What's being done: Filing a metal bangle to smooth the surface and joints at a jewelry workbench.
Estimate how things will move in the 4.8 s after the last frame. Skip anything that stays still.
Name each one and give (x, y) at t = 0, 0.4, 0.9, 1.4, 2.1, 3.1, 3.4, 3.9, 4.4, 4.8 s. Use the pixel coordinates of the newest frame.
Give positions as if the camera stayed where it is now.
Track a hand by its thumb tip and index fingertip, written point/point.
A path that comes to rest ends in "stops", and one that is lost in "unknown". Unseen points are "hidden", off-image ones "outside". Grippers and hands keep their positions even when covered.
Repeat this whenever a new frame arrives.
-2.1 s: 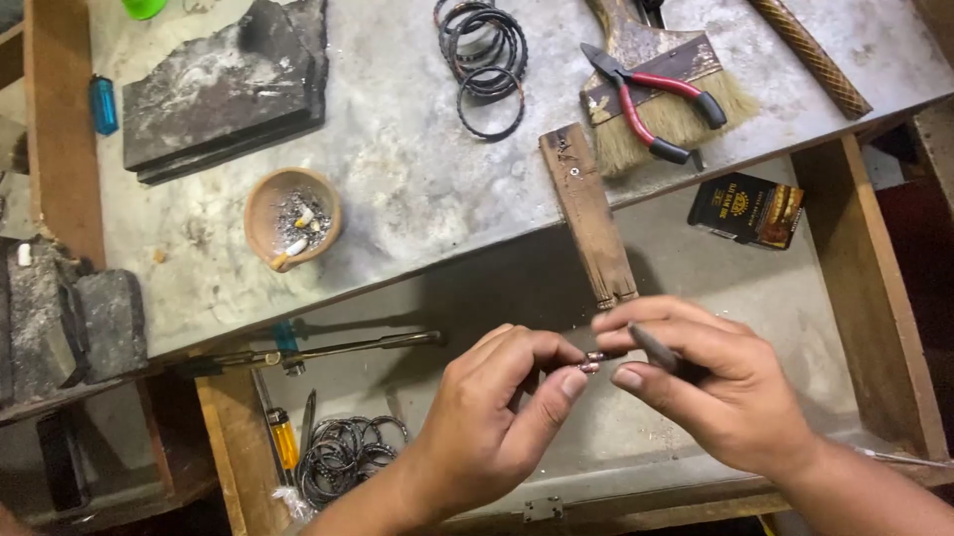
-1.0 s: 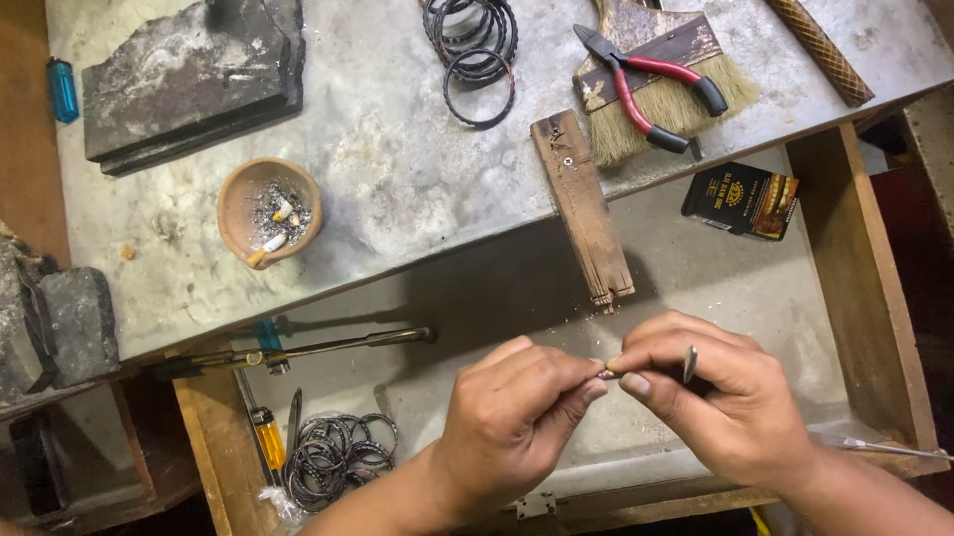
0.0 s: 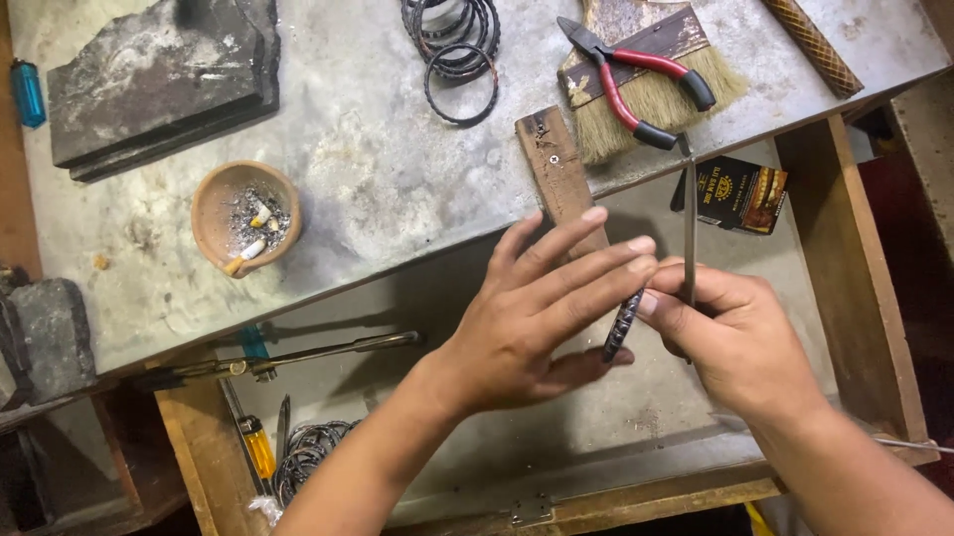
dark patterned metal bangle: (622, 323) (609, 306) (600, 293) (595, 297) (604, 304) (604, 309) (604, 312) (613, 317) (604, 302) (613, 316)
flat metal hand file: (690, 253) (698, 230) (690, 299) (655, 310) (665, 298) (675, 293) (675, 293) (659, 296) (765, 273) (749, 300)
left hand: (629, 350)/(641, 270) (639, 337)/(642, 261) (636, 337)/(626, 250) (634, 333)/(623, 246) (640, 329)/(634, 252) (640, 328)/(639, 259) (639, 326)/(643, 261) (640, 325)/(652, 261) (661, 349)/(611, 245) (644, 375)/(596, 281)
right hand: (642, 299)/(631, 308) (640, 284)/(628, 275) (735, 323)/(712, 305) (697, 313)/(683, 302) (709, 302)/(691, 283) (713, 297)/(707, 281) (712, 295)/(707, 276) (682, 314)/(671, 295) (743, 296)/(746, 251) (655, 337)/(634, 326)

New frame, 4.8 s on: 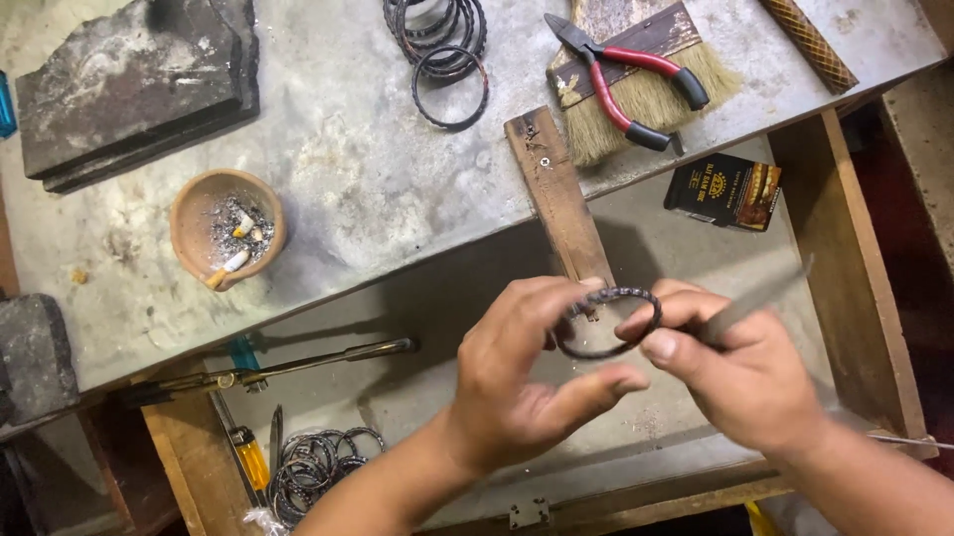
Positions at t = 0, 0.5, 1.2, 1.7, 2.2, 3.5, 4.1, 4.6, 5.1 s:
dark patterned metal bangle: (608, 323) (617, 398) (592, 316) (580, 321) (581, 318) (572, 313) (573, 312) (578, 315) (582, 316)
flat metal hand file: (745, 304) (720, 314) (665, 280) (614, 317) (649, 289) (640, 298) (632, 299) (656, 278) (643, 286)
left hand: (640, 386)/(590, 290) (650, 422)/(654, 358) (625, 342)/(593, 290) (614, 347)/(569, 291) (617, 342)/(575, 290) (614, 344)/(565, 287) (618, 343)/(567, 290) (617, 341)/(572, 289) (620, 341)/(578, 288)
right hand: (651, 342)/(629, 331) (658, 361)/(621, 335) (715, 290)/(690, 278) (641, 317)/(635, 295) (686, 285)/(680, 264) (674, 302)/(676, 275) (668, 304)/(671, 280) (689, 276)/(687, 254) (681, 291)/(682, 272)

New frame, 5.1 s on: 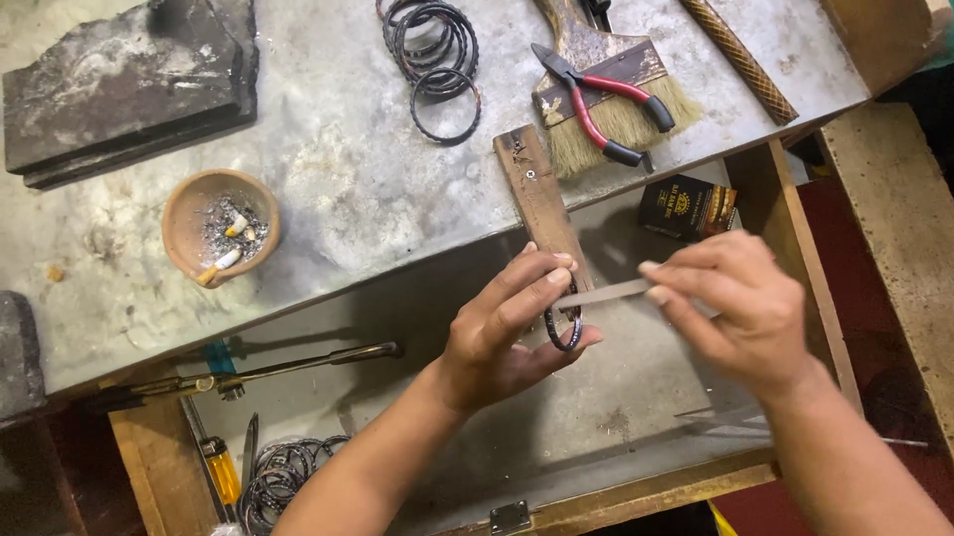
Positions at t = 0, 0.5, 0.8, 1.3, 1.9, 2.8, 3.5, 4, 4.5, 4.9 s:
dark patterned metal bangle: (563, 313) (559, 312) (553, 313) (554, 312) (572, 377) (567, 415) (566, 320) (554, 316) (551, 311) (559, 310)
flat metal hand file: (617, 290) (593, 315) (593, 312) (594, 314) (686, 305) (694, 354) (684, 267) (601, 315) (580, 319) (620, 281)
left hand: (597, 338)/(560, 285) (592, 340)/(557, 285) (589, 345)/(548, 285) (590, 343)/(550, 283) (610, 411)/(558, 366) (621, 482)/(553, 371) (607, 353)/(568, 283) (600, 346)/(555, 273) (598, 342)/(556, 266) (600, 338)/(564, 262)
right hand: (651, 295)/(652, 277) (619, 317)/(613, 294) (623, 319)/(622, 295) (619, 322)/(618, 295) (617, 376)/(591, 367) (614, 433)/(598, 429) (718, 282)/(668, 268) (630, 319)/(633, 305) (602, 324)/(613, 304) (648, 285)/(657, 274)

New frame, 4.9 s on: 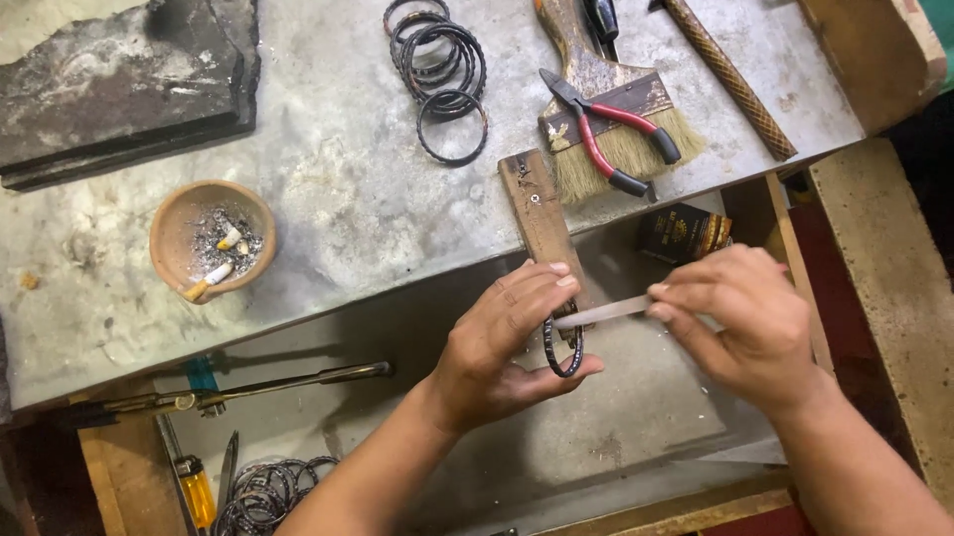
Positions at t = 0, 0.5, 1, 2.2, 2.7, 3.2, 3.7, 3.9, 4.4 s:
dark patterned metal bangle: (562, 338) (565, 338) (563, 335) (536, 413) (536, 417) (521, 436) (536, 425) (537, 439) (557, 421)
flat metal hand file: (620, 308) (593, 330) (599, 327) (600, 356) (613, 382) (640, 360) (609, 374) (614, 382) (663, 396)
left hand: (601, 368)/(570, 291) (600, 366)/(574, 289) (599, 369)/(571, 283) (503, 426)/(512, 400) (520, 441)/(520, 423) (507, 417)/(523, 395) (532, 419)/(552, 404) (531, 415)/(543, 410) (544, 469)/(548, 432)
right hand: (649, 314)/(657, 302) (624, 327)/(634, 323) (624, 333)/(639, 321) (564, 410)/(552, 414) (561, 421)/(548, 416) (586, 394)/(554, 363) (557, 398)/(540, 385) (562, 397)/(541, 386) (582, 403)/(563, 391)

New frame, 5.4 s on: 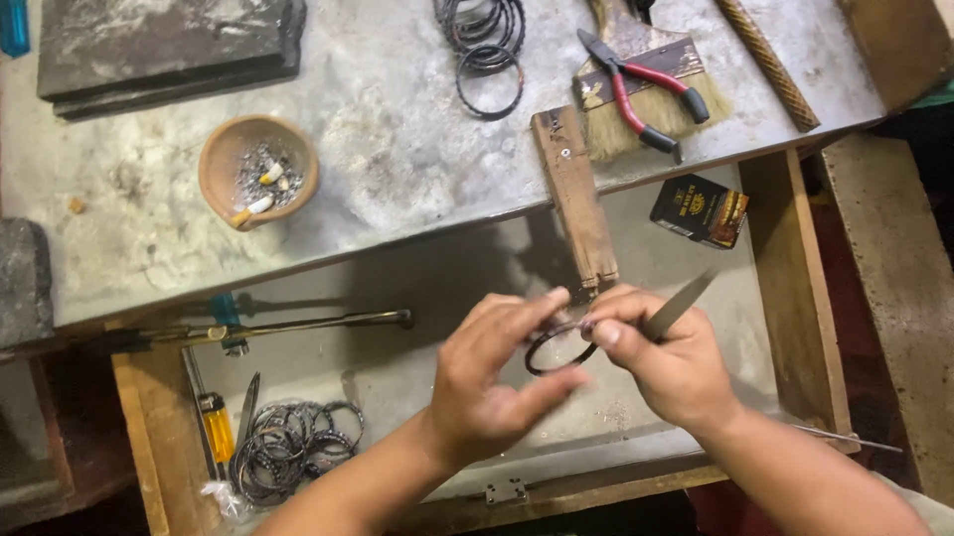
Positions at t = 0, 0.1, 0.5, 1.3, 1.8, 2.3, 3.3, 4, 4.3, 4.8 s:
dark patterned metal bangle: (562, 347) (587, 337) (609, 341) (584, 287) (583, 286) (589, 284) (592, 280) (526, 420) (552, 403) (611, 419)
flat metal hand file: (674, 308) (698, 265) (701, 255) (621, 285) (621, 278) (604, 285) (642, 258) (577, 378) (609, 349) (685, 353)
left hand: (589, 382)/(558, 300) (626, 417)/(575, 296) (632, 357)/(633, 299) (615, 334)/(594, 237) (610, 332)/(596, 235) (618, 329)/(604, 231) (614, 331)/(607, 226) (559, 461)/(527, 382) (556, 458)/(551, 383) (592, 440)/(606, 423)
right hand: (601, 330)/(589, 330) (619, 312)/(603, 310) (626, 302)/(609, 301) (634, 298)/(650, 273) (640, 284)/(660, 270) (614, 291)/(631, 272) (660, 264)/(679, 252) (562, 411)/(549, 394) (573, 397)/(568, 397) (639, 421)/(617, 424)

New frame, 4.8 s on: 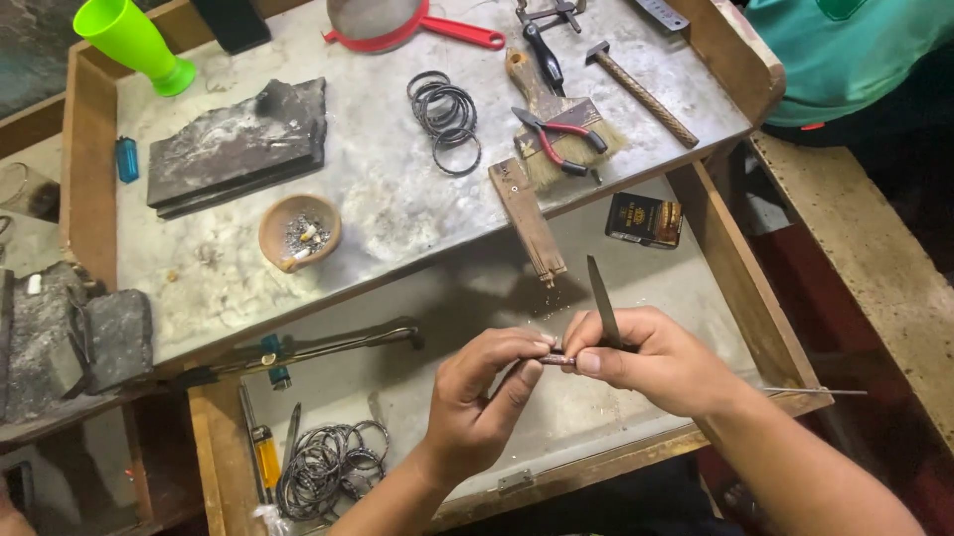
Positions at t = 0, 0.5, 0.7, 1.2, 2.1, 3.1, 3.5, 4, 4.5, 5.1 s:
dark patterned metal bangle: (555, 357) (533, 356) (515, 350) (521, 360) (508, 346) (511, 362) (510, 333) (511, 350) (521, 354) (568, 347)
flat metal hand file: (604, 307) (598, 264) (581, 275) (582, 281) (569, 310) (569, 296) (586, 277) (585, 294) (596, 327) (608, 298)
left hand: (536, 367)/(544, 353) (516, 337)/(528, 321) (508, 340)/(528, 331) (494, 338)/(503, 325) (495, 360)/(501, 354) (501, 346)/(526, 345) (486, 344)/(489, 331) (509, 386)/(507, 363) (507, 372)/(514, 351) (576, 342)/(568, 292)
right hand: (578, 360)/(568, 371) (574, 295)/(548, 317) (539, 318)/(517, 307) (541, 313)/(519, 317) (530, 355)/(536, 369) (522, 334)/(506, 322) (539, 332)/(523, 324) (530, 338)/(509, 329) (539, 338)/(524, 335) (577, 334)/(570, 336)

